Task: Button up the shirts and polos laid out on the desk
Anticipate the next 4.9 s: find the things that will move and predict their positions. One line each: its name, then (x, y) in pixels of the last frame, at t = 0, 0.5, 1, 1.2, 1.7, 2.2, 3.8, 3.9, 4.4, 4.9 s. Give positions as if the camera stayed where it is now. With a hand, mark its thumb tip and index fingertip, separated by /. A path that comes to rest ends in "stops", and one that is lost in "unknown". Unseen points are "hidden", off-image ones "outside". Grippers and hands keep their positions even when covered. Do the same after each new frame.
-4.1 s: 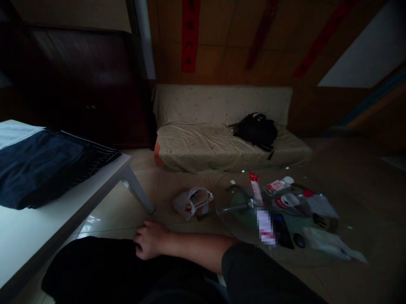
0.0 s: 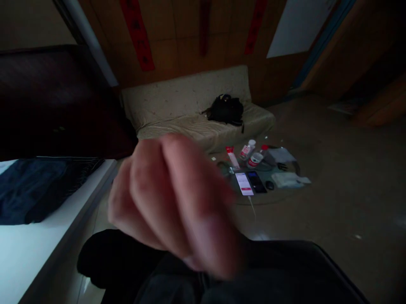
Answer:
navy collared button-up shirt: (37, 189) (37, 189) (37, 189) (37, 189) (37, 189) (29, 184) outside outside outside outside

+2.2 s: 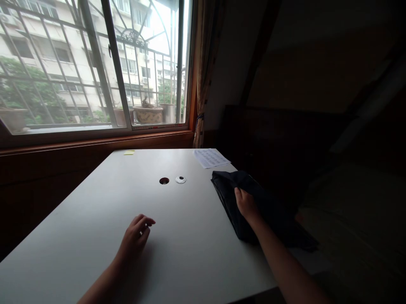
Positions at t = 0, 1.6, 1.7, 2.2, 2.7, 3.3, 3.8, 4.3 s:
navy collared button-up shirt: (259, 206) (176, 223) (178, 224) (175, 225) (177, 223) (159, 243) (168, 234) (168, 233)
left hand: (147, 227)/(154, 226) (111, 200)/(115, 195) (112, 198)/(116, 191) (106, 240)/(107, 230) (112, 255)/(112, 257) (118, 248)/(120, 231) (127, 253)/(129, 236) (119, 245)/(123, 225)
right hand: (237, 188)/(232, 191) (219, 183)/(216, 185) (218, 191)/(214, 191) (196, 225)/(191, 213) (171, 243)/(161, 235) (160, 203)/(157, 219) (202, 182)/(201, 181) (211, 243)/(203, 221)

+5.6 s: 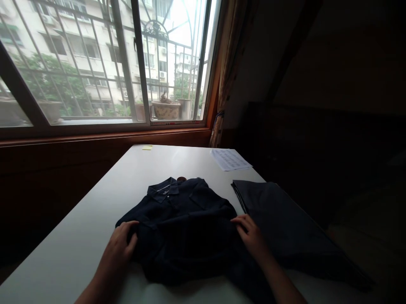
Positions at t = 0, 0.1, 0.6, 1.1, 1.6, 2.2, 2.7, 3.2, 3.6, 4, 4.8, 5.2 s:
navy collared button-up shirt: (187, 234) (188, 236) (188, 239) (191, 237) (205, 265) (199, 259) (191, 241) (186, 246) (182, 249) (180, 244) (185, 242) (185, 242)
left hand: (136, 234)/(138, 225) (136, 234)/(138, 225) (125, 234)/(127, 224) (181, 280)/(196, 260) outside (162, 206)/(166, 198) (148, 206)/(149, 203) (142, 209)/(140, 216) (154, 212)/(155, 212) (158, 210)/(162, 208) (163, 210)/(164, 206) (163, 209)/(164, 206)
right hand: (237, 224)/(231, 223) (238, 225)/(231, 224) (243, 226)/(234, 222) (250, 218)/(244, 213) (270, 223)/(266, 221) (203, 223)/(197, 216) (193, 208)/(190, 198) (189, 209)/(184, 203) (164, 214)/(162, 210) (164, 219)/(165, 212) (169, 214)/(170, 208) (170, 212)/(171, 208)

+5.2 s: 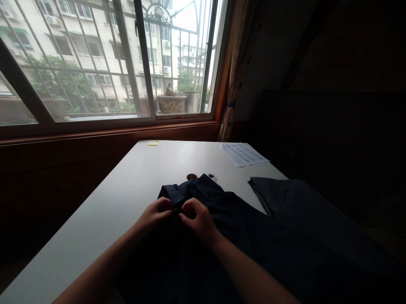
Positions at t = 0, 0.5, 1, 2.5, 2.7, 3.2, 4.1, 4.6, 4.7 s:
left hand: (174, 212)/(175, 207) (173, 208)/(173, 207) (167, 200)/(170, 210) (175, 212)/(176, 213) (175, 212)/(177, 213) (175, 213)/(177, 212) stops

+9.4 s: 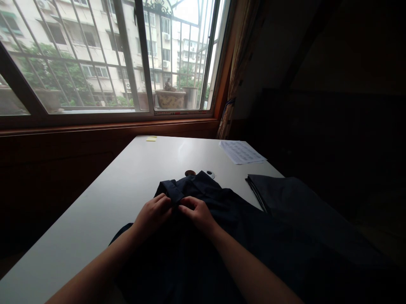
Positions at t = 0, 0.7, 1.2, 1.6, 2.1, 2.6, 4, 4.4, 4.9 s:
left hand: (171, 208)/(171, 209) (171, 207)/(173, 206) (171, 207)/(173, 206) (170, 207)/(172, 206) (170, 208)/(172, 208) (170, 207)/(172, 207) (168, 201)/(169, 202) (168, 199)/(168, 200) (171, 201)/(168, 190)
right hand: (180, 207)/(178, 203) (180, 207)/(178, 204) (180, 208)/(177, 204) (180, 208)/(177, 205) (179, 208)/(178, 207) (179, 208)/(177, 206) (180, 207)/(176, 203) (180, 207)/(177, 204) (173, 214)/(174, 209)

